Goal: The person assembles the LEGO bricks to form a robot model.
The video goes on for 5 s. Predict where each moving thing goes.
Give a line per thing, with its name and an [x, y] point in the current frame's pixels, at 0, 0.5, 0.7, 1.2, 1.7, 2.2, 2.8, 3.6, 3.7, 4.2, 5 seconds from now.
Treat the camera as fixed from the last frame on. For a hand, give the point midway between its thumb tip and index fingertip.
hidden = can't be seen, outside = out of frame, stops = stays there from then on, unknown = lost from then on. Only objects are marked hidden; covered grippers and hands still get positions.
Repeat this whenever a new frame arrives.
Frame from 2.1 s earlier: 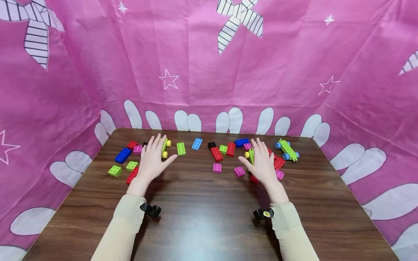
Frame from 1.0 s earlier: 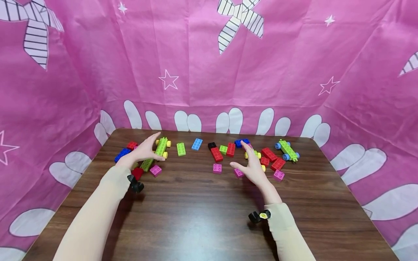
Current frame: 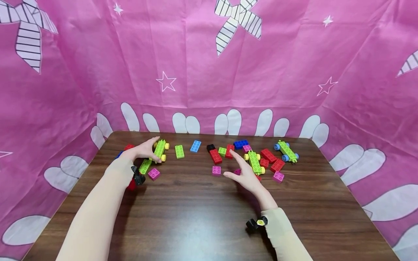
green car base with yellow wheels: [159, 149] [159, 149] [159, 147] [164, 146] [177, 153] [191, 167] [201, 182] [202, 190] [202, 189] [202, 191] [201, 193]
left hand: [163, 149] [164, 150] [164, 148] [168, 147] [182, 154] [197, 168] [207, 184] [209, 193] [209, 193] [209, 194] [202, 194]
right hand: [231, 162] [229, 163] [229, 163] [226, 166] [217, 170] [212, 173] [212, 183] [211, 192] stops

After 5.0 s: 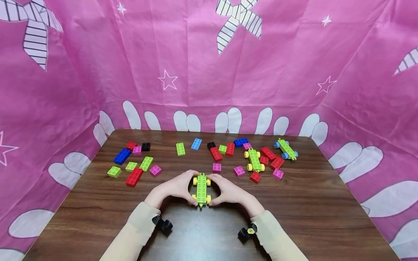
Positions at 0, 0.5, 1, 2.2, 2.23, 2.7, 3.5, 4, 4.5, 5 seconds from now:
pink square brick: [217, 167] [217, 167] [217, 167] [217, 167] [217, 167] [217, 167] [215, 167] [211, 167] [204, 173] [202, 178]
right hand: [211, 192] [211, 192] [211, 191] [218, 166] [218, 166] [219, 168] [218, 168] [214, 169] [206, 175] [205, 181]

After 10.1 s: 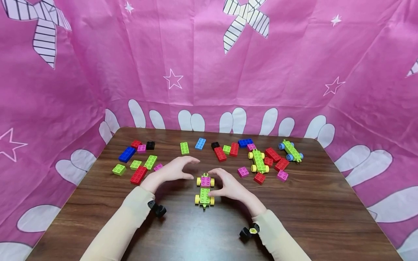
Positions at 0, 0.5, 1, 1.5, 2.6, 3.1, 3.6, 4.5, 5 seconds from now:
green rectangular brick: [184, 148] [184, 148] [184, 148] [185, 148] [185, 151] [193, 157] [200, 163] [205, 177] [206, 180]
left hand: [200, 170] [193, 151] [190, 148] [188, 148] [187, 152] [196, 158] [204, 165] [210, 180] [211, 183]

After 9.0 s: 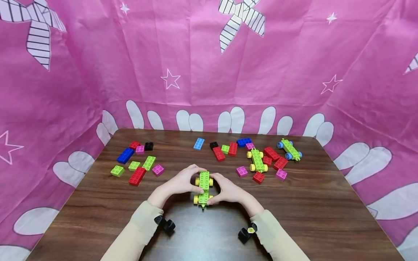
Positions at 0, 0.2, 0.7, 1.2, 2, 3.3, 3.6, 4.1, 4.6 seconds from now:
right hand: [210, 190] [210, 190] [210, 190] [211, 189] [229, 177] [263, 178] [265, 179] stops

